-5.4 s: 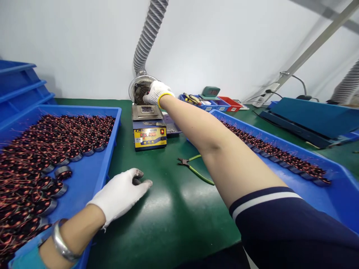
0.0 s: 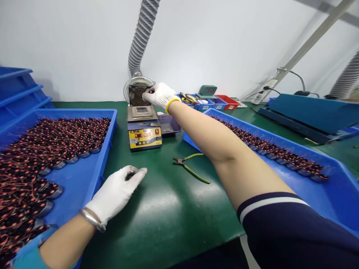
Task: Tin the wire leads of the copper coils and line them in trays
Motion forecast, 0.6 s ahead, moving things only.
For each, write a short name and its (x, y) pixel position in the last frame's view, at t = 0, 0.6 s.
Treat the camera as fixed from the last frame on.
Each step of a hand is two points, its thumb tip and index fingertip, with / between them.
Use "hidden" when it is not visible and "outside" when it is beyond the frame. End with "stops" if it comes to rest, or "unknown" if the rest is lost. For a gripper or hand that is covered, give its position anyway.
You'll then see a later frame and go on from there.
copper coil with wire leads: (150, 91) (139, 95)
right hand: (143, 94)/(149, 94) (134, 98)/(143, 93)

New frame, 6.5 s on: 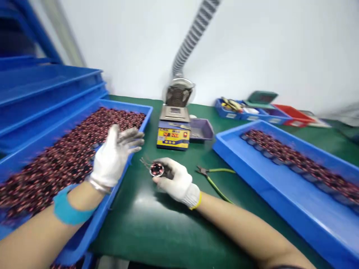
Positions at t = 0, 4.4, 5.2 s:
copper coil with wire leads: (157, 170) (314, 168) hidden
right hand: (153, 177)/(154, 162) (306, 163)/(312, 167) unknown

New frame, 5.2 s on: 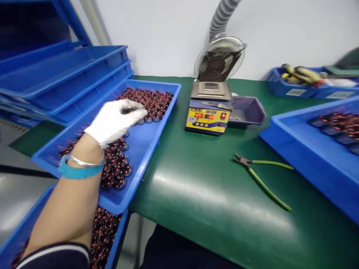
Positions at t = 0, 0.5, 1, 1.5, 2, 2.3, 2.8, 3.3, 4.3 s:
copper coil with wire leads: hidden (130, 168) (131, 134) (209, 163) (219, 160) (223, 156) (213, 139) (212, 140) (218, 61)
left hand: (142, 110)/(145, 107) (125, 174)/(131, 163) (142, 149)/(145, 138) (215, 170)/(205, 131) (223, 149)/(203, 158) (183, 108)/(179, 131) (209, 131)/(199, 144) (201, 124)/(197, 128) (205, 128)/(197, 136)

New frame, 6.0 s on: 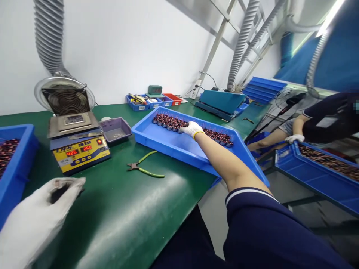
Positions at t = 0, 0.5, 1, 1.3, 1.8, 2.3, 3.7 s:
copper coil with wire leads: hidden hidden hidden outside (75, 221) (96, 197) (94, 204)
right hand: (179, 129)/(184, 128) (185, 130)/(188, 132) (137, 182)/(126, 166) (79, 254)/(60, 255) (88, 226)/(64, 205) (95, 205)/(82, 184) (98, 213)/(79, 193)

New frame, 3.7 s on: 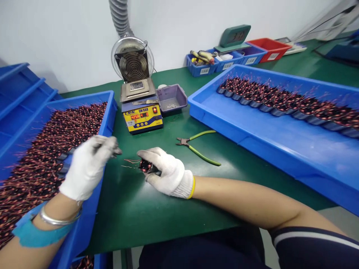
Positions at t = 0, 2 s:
copper coil with wire leads: (147, 165) (135, 61)
left hand: (117, 139)/(117, 144) (142, 165)/(139, 171)
right hand: (150, 173)/(137, 153) (129, 64)/(135, 64)

